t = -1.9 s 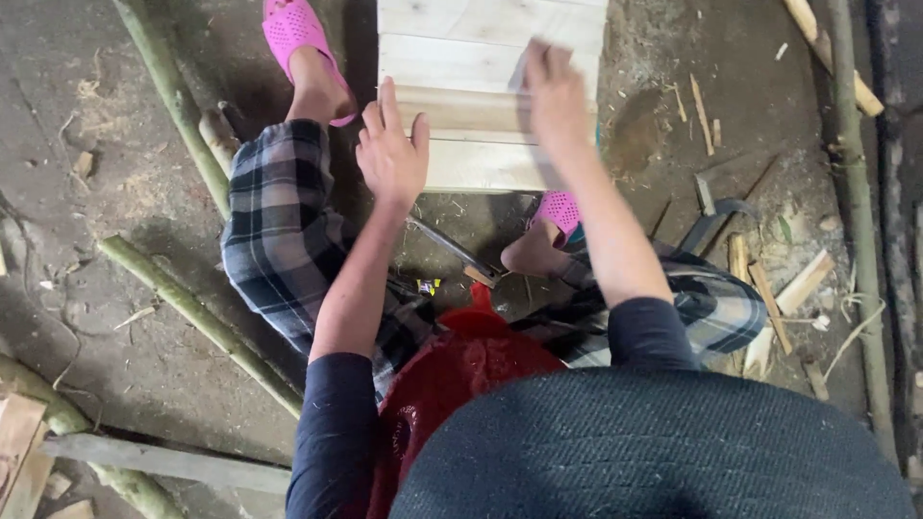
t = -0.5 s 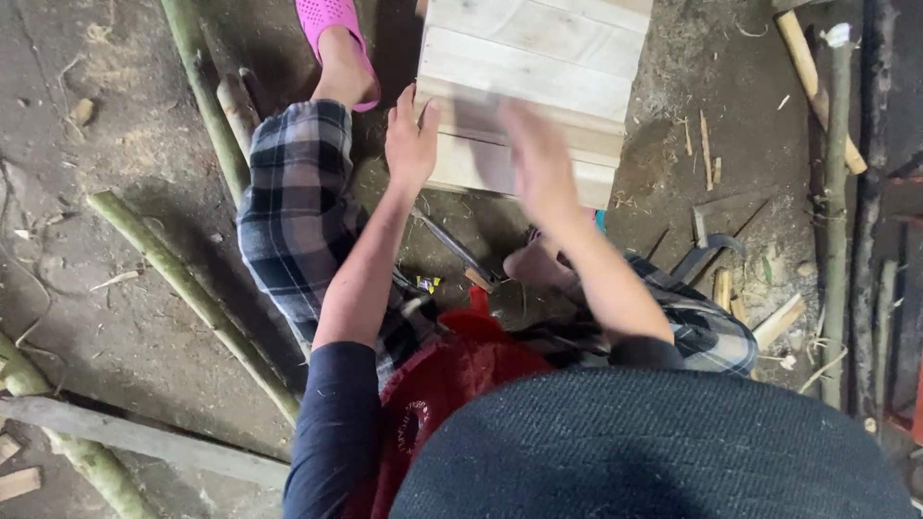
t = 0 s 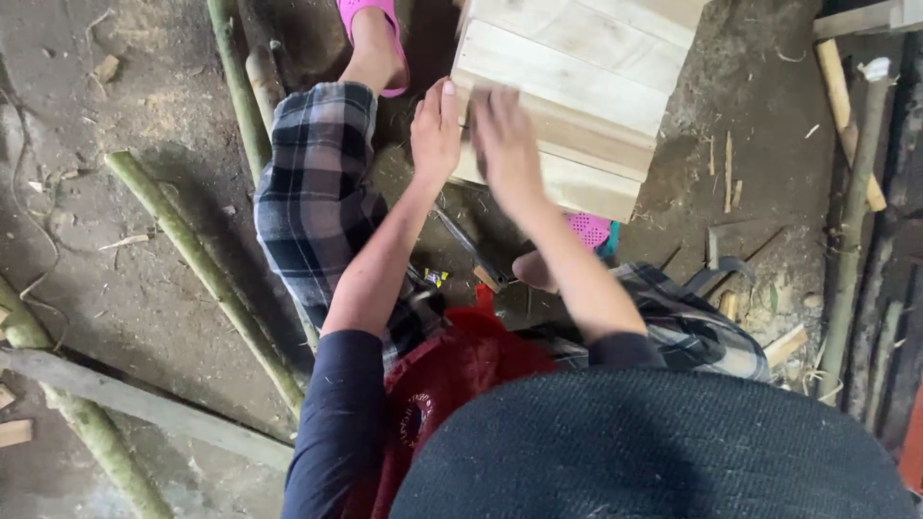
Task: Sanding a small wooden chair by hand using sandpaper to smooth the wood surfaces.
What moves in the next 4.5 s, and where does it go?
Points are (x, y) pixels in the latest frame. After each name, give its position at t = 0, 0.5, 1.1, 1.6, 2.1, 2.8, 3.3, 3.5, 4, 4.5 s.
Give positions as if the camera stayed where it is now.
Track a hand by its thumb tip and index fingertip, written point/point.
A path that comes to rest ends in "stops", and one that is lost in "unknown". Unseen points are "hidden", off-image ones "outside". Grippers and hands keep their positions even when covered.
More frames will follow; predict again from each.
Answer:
brown sandpaper piece: (487, 107) (541, 10) (476, 135) (627, 195) (611, 197) (632, 172) (700, 143) (675, 98) (665, 58) (655, 93)
left hand: (449, 92)/(447, 80) (445, 93)/(445, 82) (456, 78)/(446, 64) (497, 96)/(488, 52) (511, 115)/(495, 60) (497, 102)/(477, 51) (517, 132)/(516, 83) (519, 122)/(517, 79) (556, 164)/(559, 123) (600, 168)/(606, 120)
right hand: (484, 126)/(478, 95) (535, 21)/outside (473, 156)/(468, 121) (603, 206)/(619, 182) (588, 193)/(591, 177) (614, 179)/(622, 160) (693, 158)/(700, 138) (684, 101)/(681, 83) (669, 52)/(667, 41) (645, 111)/(654, 85)

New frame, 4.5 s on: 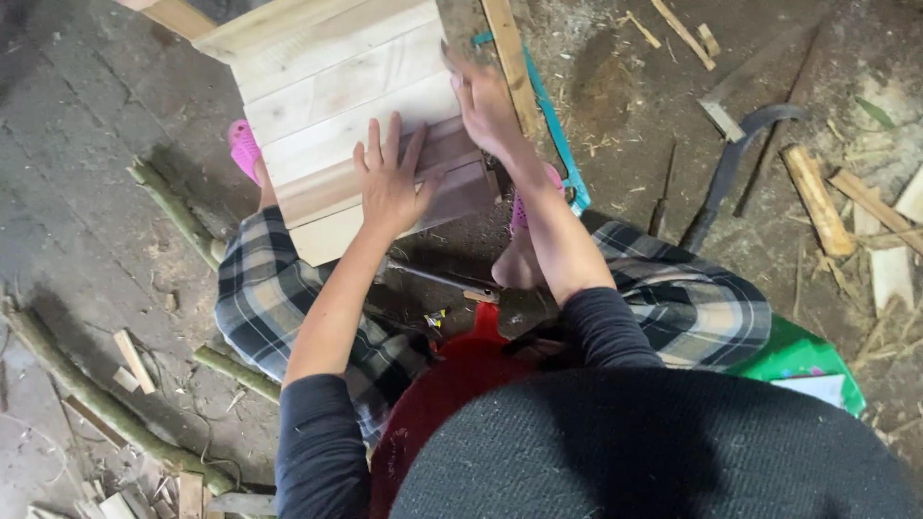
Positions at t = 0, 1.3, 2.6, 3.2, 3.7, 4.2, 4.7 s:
brown sandpaper piece: (450, 58) hidden (487, 164) (470, 111) (483, 121) (497, 194) (455, 104)
left hand: (442, 172)/(420, 125) (456, 153)/(436, 106) (456, 155)/(437, 108) (454, 151)/(435, 109) (456, 150)/(437, 106) (454, 149)/(431, 107) (446, 152)/(427, 110)
right hand: (456, 81)/(443, 52) (450, 31)/(454, 27) (496, 192)/(488, 158) (479, 139)/(468, 107) (494, 144)/(493, 114) (512, 218)/(489, 187) (458, 116)/(451, 90)

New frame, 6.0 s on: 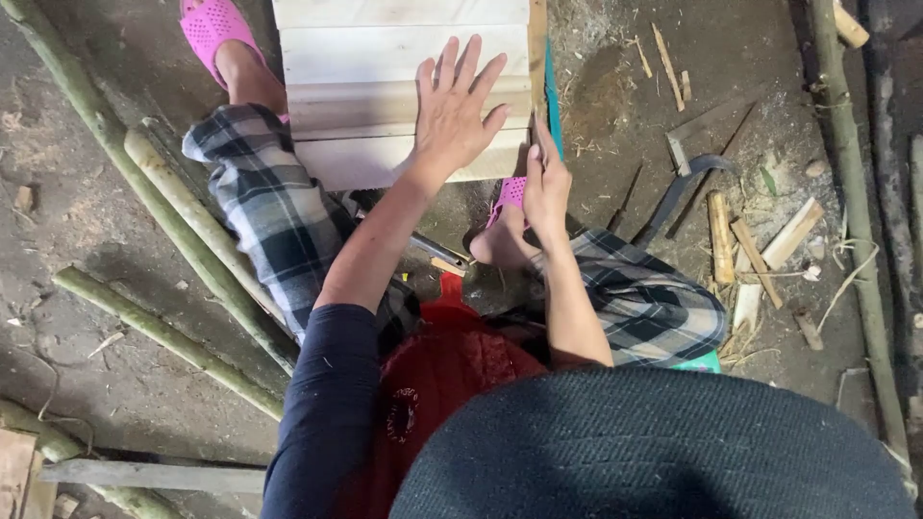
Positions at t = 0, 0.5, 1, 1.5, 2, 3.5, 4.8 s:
brown sandpaper piece: (537, 133) (534, 124) (531, 106) (539, 23) (533, 15) (476, 85) (419, 106)
left hand: (508, 104)/(499, 54) (508, 106)/(502, 54) (501, 97)/(496, 46) (490, 91)/(488, 44) (507, 108)/(492, 47) (416, 273)/(421, 220) (377, 132)/(364, 75)
right hand: (534, 142)/(539, 114) (533, 138)/(537, 110) (531, 121)/(533, 93) (535, 43)/(536, 16) (533, 22)/(526, 12) (467, 114)/(469, 86) (400, 133)/(408, 98)

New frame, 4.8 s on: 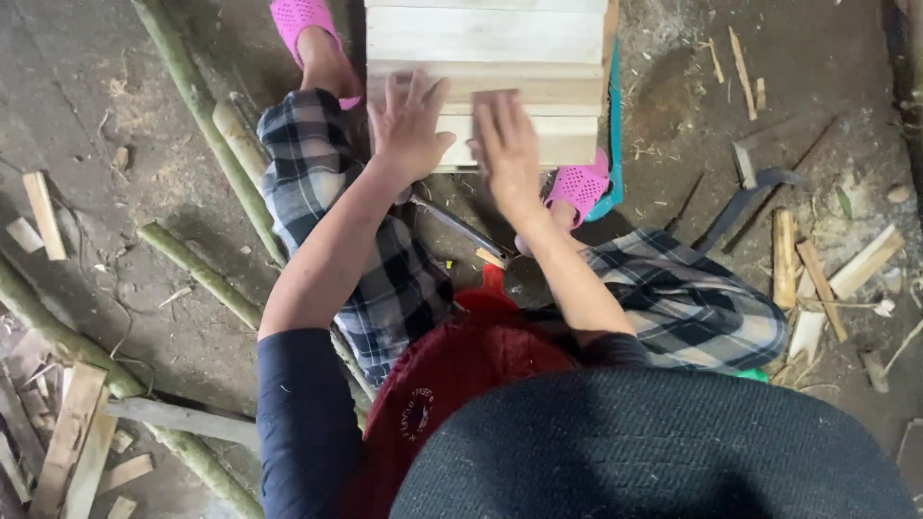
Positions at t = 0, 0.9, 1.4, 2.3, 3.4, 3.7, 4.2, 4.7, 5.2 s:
brown sandpaper piece: (495, 112) (574, 154) (504, 211) (522, 175) (462, 163) (531, 168) (523, 164) (623, 113) (536, 118)
left hand: (447, 134)/(443, 79) (433, 85)/(367, 38) (423, 87)/(385, 47) (419, 89)/(378, 51) (421, 91)/(381, 55) (418, 90)/(383, 58) (408, 88)/(380, 62) (484, 91)/(462, 42) (505, 92)/(505, 48)
right hand: (472, 137)/(485, 105) (556, 177)/(566, 143) (504, 227)/(495, 200) (531, 183)/(535, 170) (488, 163)/(486, 156) (544, 170)/(541, 156) (530, 174)/(526, 169) (617, 122)/(624, 96) (505, 168)/(531, 105)

